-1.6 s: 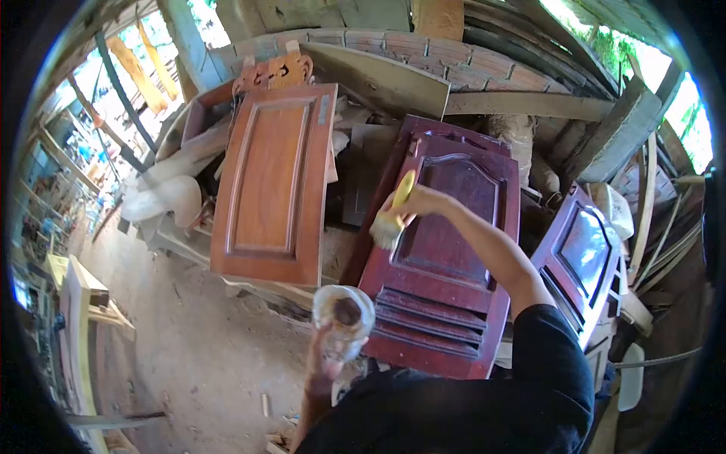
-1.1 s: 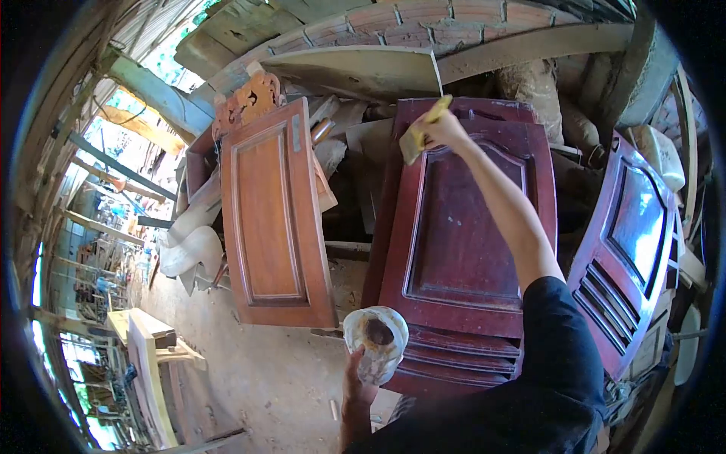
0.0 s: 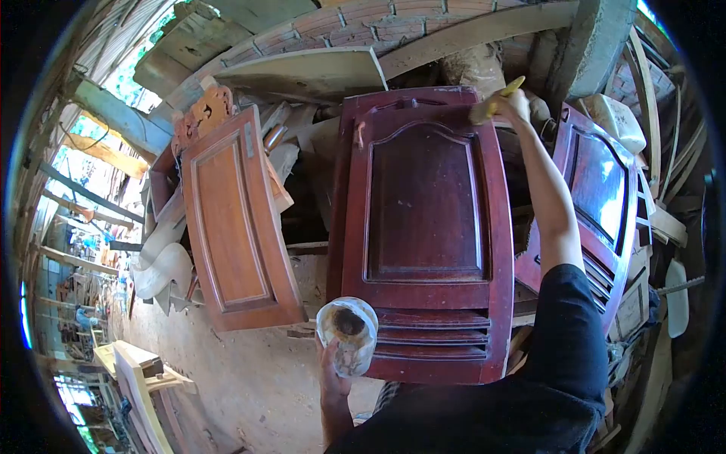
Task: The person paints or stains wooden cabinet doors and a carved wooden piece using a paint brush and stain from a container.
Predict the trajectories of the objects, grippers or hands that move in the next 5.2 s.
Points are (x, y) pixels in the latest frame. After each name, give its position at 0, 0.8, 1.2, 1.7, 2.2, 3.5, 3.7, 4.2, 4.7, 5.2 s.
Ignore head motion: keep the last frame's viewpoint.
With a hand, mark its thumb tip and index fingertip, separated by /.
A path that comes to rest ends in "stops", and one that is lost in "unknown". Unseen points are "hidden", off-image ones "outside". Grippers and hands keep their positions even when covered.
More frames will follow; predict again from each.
yellow-handled paint brush: (495, 102) (460, 232) (419, 154) (410, 153) (354, 187) (369, 249) (444, 278) (378, 285) (537, 302) (336, 366)
white plastic stain container: (347, 335) (317, 350) (314, 351) (312, 348) (318, 353) (316, 344) (313, 348) (309, 347) (307, 356) (292, 366)
left hand: (330, 342)/(332, 327) (303, 357)/(311, 338) (299, 360)/(307, 342) (298, 356)/(302, 338) (304, 361)/(310, 343) (302, 354)/(302, 334) (297, 356)/(304, 337) (295, 356)/(298, 334) (289, 364)/(297, 343) (279, 374)/(281, 357)
right hand: (491, 95)/(497, 97) (455, 242)/(449, 236) (423, 155)/(408, 151) (410, 156)/(402, 149) (354, 202)/(358, 192) (362, 256)/(361, 245) (437, 281)/(439, 271) (366, 291)/(374, 286) (532, 296)/(531, 290) (328, 368)/(328, 362)

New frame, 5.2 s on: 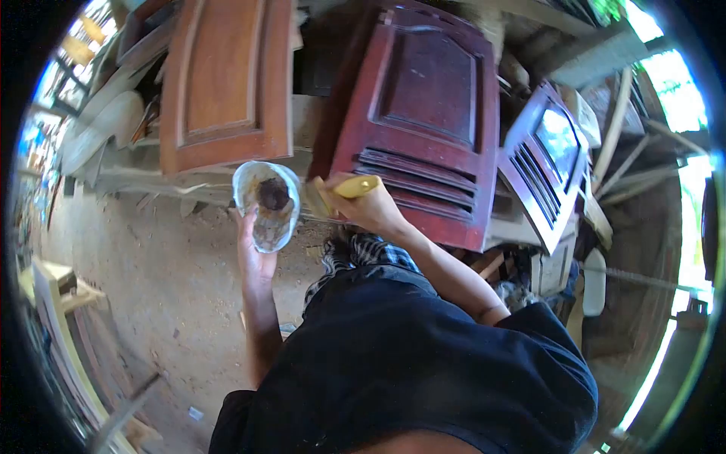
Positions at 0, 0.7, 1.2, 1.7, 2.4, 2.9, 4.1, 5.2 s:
yellow-handled paint brush: (340, 191) (298, 111) (231, 142) (159, 132) (163, 148) (166, 46) outside (242, 129)
white plastic stain container: (268, 203) (255, 226) (184, 231) (155, 242) (151, 224) (160, 232) (164, 201) (172, 204)
left hand: (253, 211)/(253, 194) (253, 236)/(225, 236) (174, 238)/(169, 238) (145, 248)/(146, 243) (143, 232)/(141, 224) (153, 240)/(150, 232) (152, 208)/(164, 203) (164, 212)/(166, 204)
right hand: (332, 192)/(329, 188) (294, 116)/(289, 112) (230, 152)/(222, 151) (151, 140)/(158, 136) (159, 162)/(161, 156) (161, 50)/(165, 48) outside (249, 119)/(238, 116)

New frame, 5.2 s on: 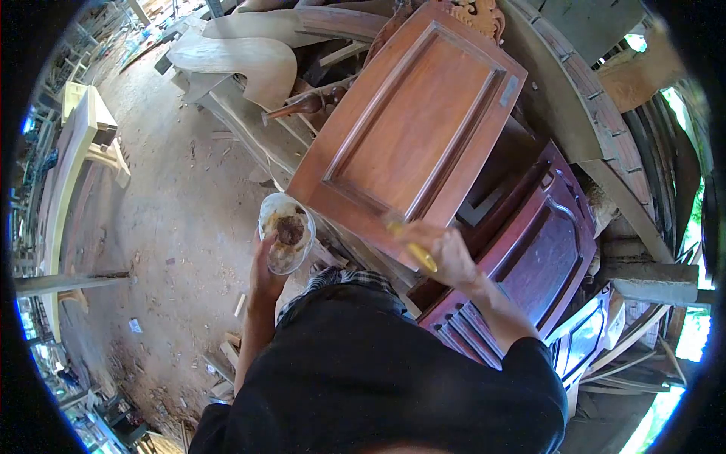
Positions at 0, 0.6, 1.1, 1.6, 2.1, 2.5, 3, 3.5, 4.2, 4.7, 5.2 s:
yellow-handled paint brush: (411, 243) (507, 73) (419, 41) (394, 165) (429, 157) (420, 247) (459, 221) (462, 214) (516, 361) (498, 378) (463, 297)
white plastic stain container: (286, 232) (269, 241) (265, 241) (270, 228) (254, 227) (266, 187) (310, 125) (315, 105) (452, 217) (485, 291) (439, 272)
orange-brown panelled cabinet door: (414, 125) (414, 125) (414, 125) (414, 125) (414, 125) (414, 125) (418, 115) (406, 115) (519, 280) (505, 323) (530, 263)
left hand: (277, 239)/(275, 221) (254, 250)/(260, 233) (246, 249)/(256, 232) (255, 236)/(258, 221) (273, 253)/(255, 230) (262, 206)/(276, 184) (300, 127)/(306, 122) (316, 113)/(320, 107) (437, 230)/(441, 219) (473, 287)/(461, 281) (420, 255)/(413, 251)
right hand: (421, 238)/(414, 228) (496, 67)/(499, 65) (417, 44)/(411, 39) (395, 167)/(387, 160) (437, 162)/(428, 147) (414, 246)/(410, 240) (456, 207)/(459, 211) (451, 195)/(442, 217) (517, 349)/(522, 349) (500, 372)/(501, 373) (458, 292)/(479, 279)

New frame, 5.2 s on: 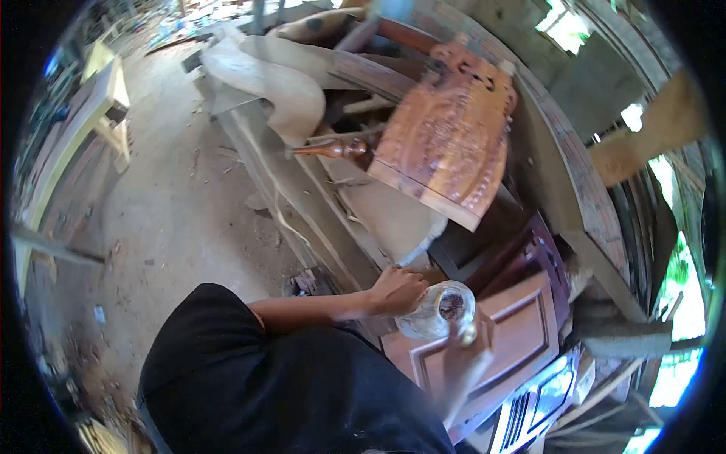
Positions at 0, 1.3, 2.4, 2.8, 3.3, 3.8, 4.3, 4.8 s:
yellow-handled paint brush: (465, 329) (478, 251) (458, 274) (370, 204) (410, 215) (362, 222) (368, 166) (417, 142)
white plastic stain container: (437, 311) (294, 242) (320, 203) (354, 210) (337, 226) (323, 231) (284, 220) (273, 225)
ornately carved wooden panel: (445, 138) (446, 137) (434, 146) stops
left hand: (421, 293)/(415, 290) (292, 252)/(305, 257) (314, 211)/(319, 208) (330, 222)/(331, 178) (333, 231)/(315, 198) (317, 240)/(299, 204) (278, 227)/(264, 201) (266, 229)/(256, 204)
right hand: (461, 324)/(480, 314) (478, 194)/(480, 217) (461, 218)/(462, 228) (383, 213)/(398, 193) (397, 210)/(407, 192) (371, 227)/(369, 222) (370, 169)/(374, 162) (419, 156)/(418, 134)

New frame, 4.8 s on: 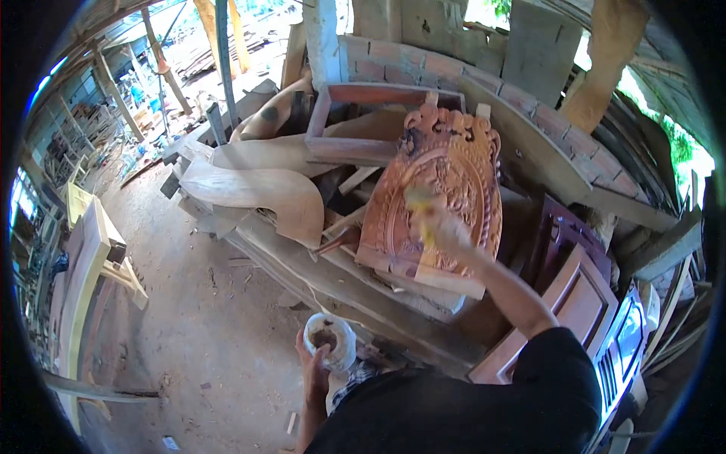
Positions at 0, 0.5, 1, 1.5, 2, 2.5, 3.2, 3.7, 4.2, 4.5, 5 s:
yellow-handled paint brush: (422, 213) (455, 128) (477, 219) (500, 241) (480, 183) (439, 188) (503, 260) (457, 187) (419, 136) (468, 120) (433, 214)
white plastic stain container: (330, 340) (322, 327) (330, 318) (354, 327) (357, 327) (333, 345) (334, 330) (334, 323) (332, 314) (344, 322) (363, 301)
left hand: (328, 348)/(306, 327) (321, 333)/(299, 314) (331, 327)/(315, 306) (350, 331)/(340, 313) (353, 332)/(334, 310) (329, 351)/(314, 332) (327, 334)/(317, 316) (327, 327)/(318, 307) (330, 321)/(318, 304) (341, 326)/(327, 309) (358, 303)/(339, 289)
right hand: (429, 225)/(420, 205) (445, 134)/(443, 127) (479, 211)/(474, 213) (498, 250)/(491, 234) (485, 201)/(481, 190) (439, 189)/(435, 186) (500, 256)/(494, 255) (457, 182)/(454, 181) (414, 134)/(414, 132) (462, 118)/(461, 119) (436, 216)/(428, 208)

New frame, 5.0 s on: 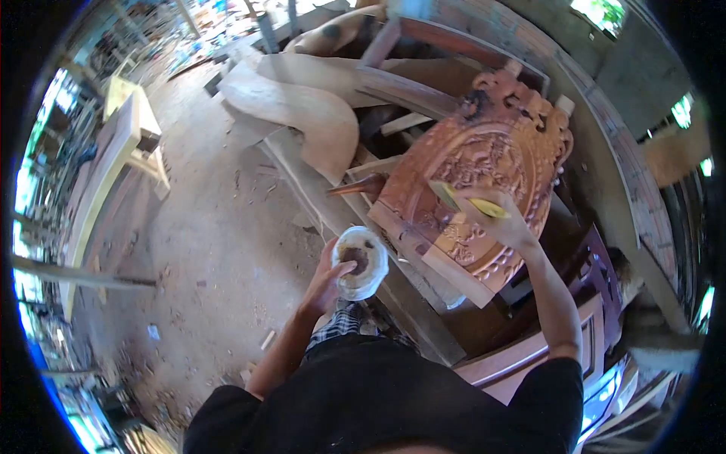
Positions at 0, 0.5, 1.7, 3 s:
yellow-handled paint brush: (467, 201) (494, 243) (182, 322) (145, 166)
white plastic stain container: (360, 262) (369, 303) (200, 310) (145, 170)
left hand: (351, 265)/(341, 239) (365, 308)/(350, 279) (204, 319)/(188, 297) (146, 174)/(139, 171)
right hand: (470, 205)/(464, 191) (496, 250)/(494, 235) (181, 324)/(179, 317) (147, 164)/(147, 163)

